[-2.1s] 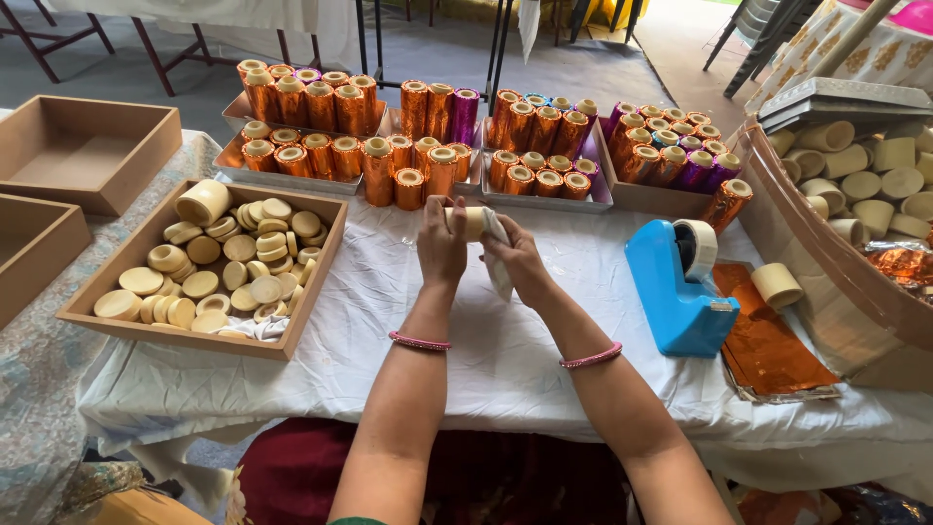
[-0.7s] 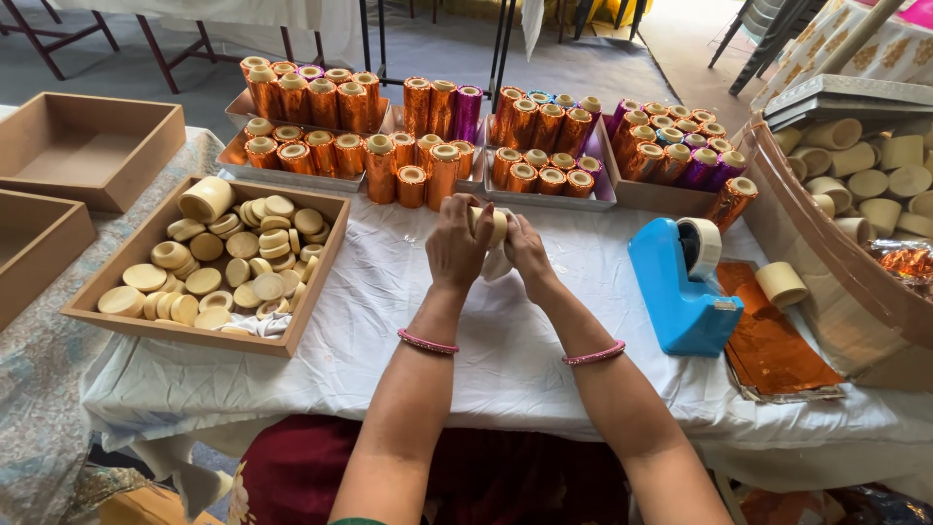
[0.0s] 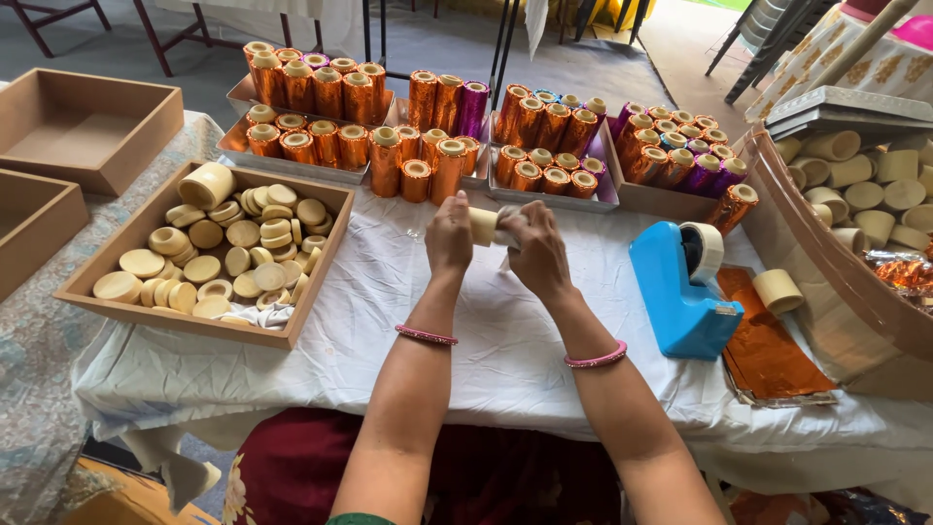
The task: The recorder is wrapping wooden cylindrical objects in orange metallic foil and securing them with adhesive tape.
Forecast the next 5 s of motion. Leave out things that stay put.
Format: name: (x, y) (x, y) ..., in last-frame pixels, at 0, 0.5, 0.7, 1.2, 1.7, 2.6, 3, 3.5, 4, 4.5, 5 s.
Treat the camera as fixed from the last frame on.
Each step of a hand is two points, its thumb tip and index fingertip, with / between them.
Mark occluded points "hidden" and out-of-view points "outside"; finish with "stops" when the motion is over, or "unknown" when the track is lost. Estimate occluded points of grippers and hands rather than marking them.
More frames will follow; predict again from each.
pale wooden cylinder: (480, 226) (495, 218) (502, 219) (489, 218) (480, 231) (483, 228) (481, 227) (491, 216) (470, 224) (474, 222) (489, 207)
white wiping cloth: (507, 236) (508, 237) (520, 234) (501, 239) (498, 244) (497, 241) (493, 245) (501, 250) (491, 241) (491, 227) (509, 219)
left hand: (462, 192)/(467, 212) (497, 205)/(491, 212) (499, 206)/(490, 203) (489, 199)/(486, 206) (464, 200)/(477, 219) (469, 197)/(477, 220) (461, 195)/(475, 206) (486, 197)/(470, 190) (445, 197)/(463, 212) (468, 196)/(472, 210) (501, 207)/(481, 185)
right hand: (505, 240)/(500, 225) (515, 216)/(508, 213) (526, 205)/(509, 212) (510, 214)/(507, 211) (498, 232)/(495, 210) (501, 232)/(495, 213) (504, 227)/(499, 206) (506, 217)/(487, 227) (478, 256)/(484, 234) (482, 237)/(485, 207) (510, 212)/(502, 201)

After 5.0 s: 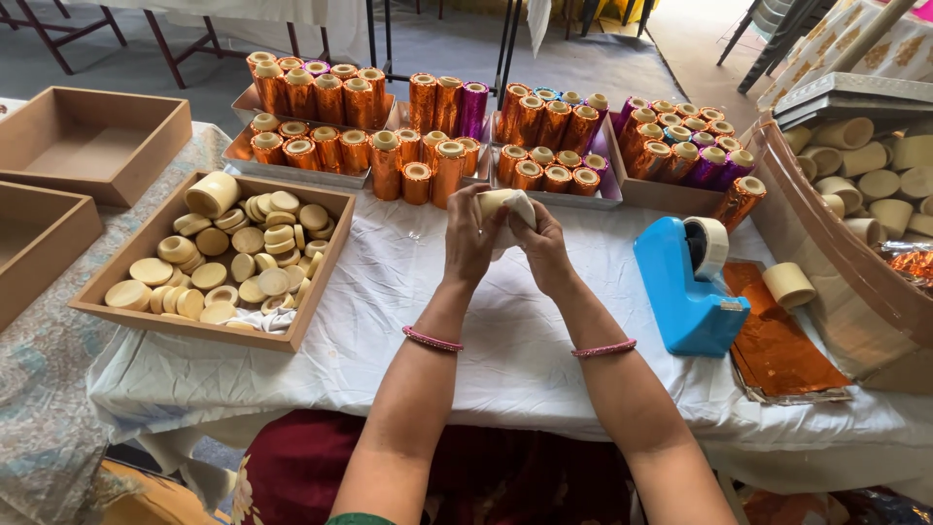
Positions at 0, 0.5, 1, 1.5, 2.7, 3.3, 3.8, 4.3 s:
pale wooden cylinder: (494, 207) (475, 218) (495, 229) (498, 235) (492, 226) (484, 210) (499, 229) (472, 211)
white wiping cloth: (515, 219) (505, 216) (508, 238) (509, 230) (510, 222) (510, 214) (517, 219) (482, 235)
left hand: (506, 207)/(486, 185) (460, 190)/(470, 212) (484, 198)/(488, 220) (511, 256)/(507, 211) (495, 242)/(498, 207) (498, 207)/(477, 184) (519, 249)/(500, 208) (484, 222)/(467, 197)
right hand: (516, 212)/(508, 201) (510, 231)/(503, 215) (510, 227)/(504, 209) (523, 228)/(513, 212) (514, 232)/(507, 225) (505, 221)/(507, 195) (524, 217)/(515, 209) (496, 242)/(486, 227)

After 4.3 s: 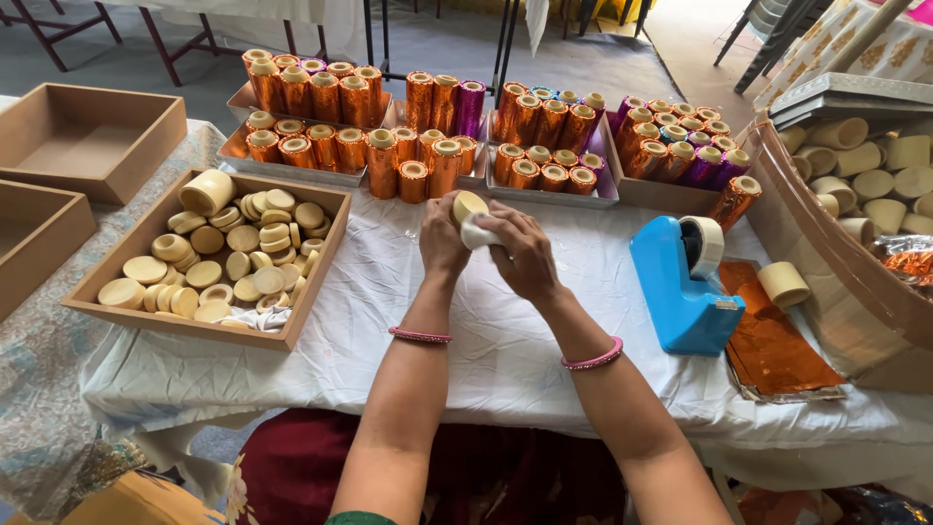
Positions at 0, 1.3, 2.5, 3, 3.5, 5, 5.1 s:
pale wooden cylinder: (468, 210) (496, 240) (482, 219) (492, 239) (487, 240) (481, 224) (478, 224)
white wiping cloth: (478, 233) (507, 228) (485, 241) (496, 223) (496, 232) (487, 249) (501, 242)
left hand: (480, 221)/(464, 196) (500, 245)/(501, 221) (499, 235)/(484, 216) (494, 260)/(492, 223) (494, 259)/(488, 223) (493, 236)/(479, 213) (498, 238)/(476, 215)
right hand: (492, 241)/(482, 225) (519, 225)/(515, 218) (498, 243)/(489, 245) (511, 225)/(505, 218) (507, 232)/(501, 232) (501, 246)/(487, 245) (510, 237)/(502, 239)

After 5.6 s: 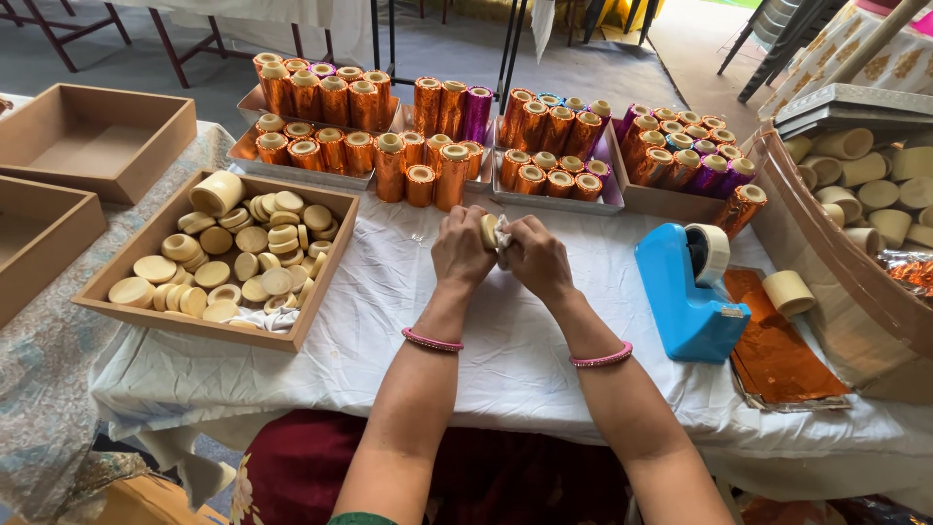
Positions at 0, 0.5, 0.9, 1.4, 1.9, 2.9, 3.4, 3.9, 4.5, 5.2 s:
pale wooden cylinder: (488, 230) (487, 230) (474, 224) (474, 226) (479, 223) (481, 221) (472, 217) (474, 218) (488, 233) (482, 247)
white wiping cloth: (503, 236) (506, 216) (501, 243) (496, 243) (490, 229) (497, 237) (486, 242) (491, 230) (501, 245) (488, 235)
left hand: (491, 236)/(486, 215) (486, 235)/(484, 215) (475, 233)/(468, 209) (478, 234)/(472, 214) (481, 232)/(480, 211) (481, 227)/(475, 203) (484, 227)/(469, 199) (479, 225)/(472, 195) (478, 208)/(480, 221) (473, 214)/(476, 237)
right hand: (513, 238)/(508, 226) (514, 227)/(512, 206) (510, 245)/(503, 246) (490, 258)/(489, 250) (496, 237)/(487, 218) (498, 248)/(493, 233) (495, 249)/(483, 240) (501, 243)/(486, 231) (503, 232)/(503, 210) (500, 240)/(489, 225)

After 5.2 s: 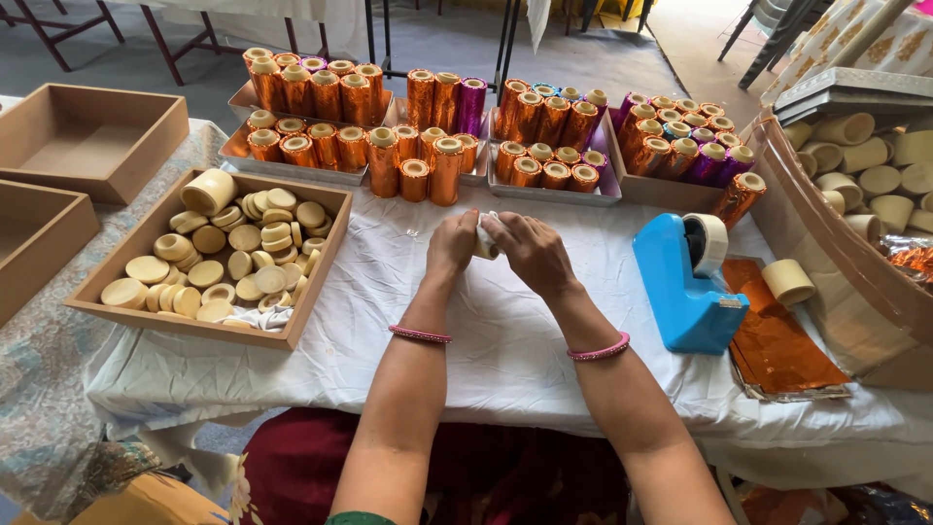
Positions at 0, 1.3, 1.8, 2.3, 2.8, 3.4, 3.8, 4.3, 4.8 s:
pale wooden cylinder: (483, 242) (485, 226) (466, 220) (464, 225) (483, 230) (469, 227) (463, 229) stops
white wiping cloth: (488, 229) (493, 265) (485, 248) (497, 205) (493, 267) (491, 248) (486, 239) (488, 250) (477, 205)
left hand: (473, 209)/(477, 232) (474, 202)/(471, 201) (455, 194)/(455, 205) (447, 196)/(454, 213) (471, 202)/(472, 213) (448, 197)/(457, 216) (446, 201)/(456, 217) (448, 195)/(454, 209) (443, 198)/(454, 208)
right hand: (501, 234)/(489, 219) (495, 229)/(488, 229) (489, 240)/(477, 225) (503, 220)/(503, 204) (498, 235)/(486, 244) (492, 252)/(491, 235) (490, 248)/(486, 249) (497, 243)/(480, 241) (482, 239)/(466, 226)

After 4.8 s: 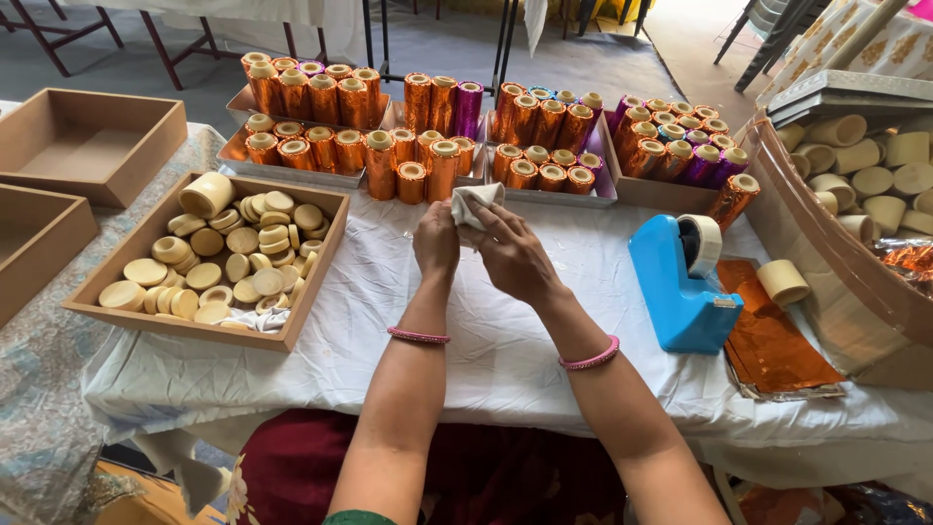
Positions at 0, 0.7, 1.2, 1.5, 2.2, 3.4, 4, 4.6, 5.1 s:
pale wooden cylinder: (459, 223) (456, 221) (476, 230) (477, 229) (478, 230) (478, 230) (479, 230) (481, 226) (467, 225)
white wiping cloth: (475, 204) (483, 214) (487, 256) (484, 259) (488, 262) (489, 259) (490, 265) (492, 264) (488, 234)
left hand: (442, 198)/(452, 208) (434, 197)/(449, 211) (459, 200)/(467, 212) (457, 199)/(466, 213) (461, 201)/(468, 215) (469, 202)/(469, 215) (469, 205)/(470, 212) (463, 200)/(469, 207) (444, 196)/(453, 214)
right hand: (481, 239)/(464, 225) (478, 236)/(476, 206) (495, 230)/(491, 208) (489, 233)/(490, 222) (495, 232)/(488, 217) (492, 229)/(486, 217) (490, 227)/(480, 223) (492, 225)/(488, 221) (483, 243)/(476, 233)

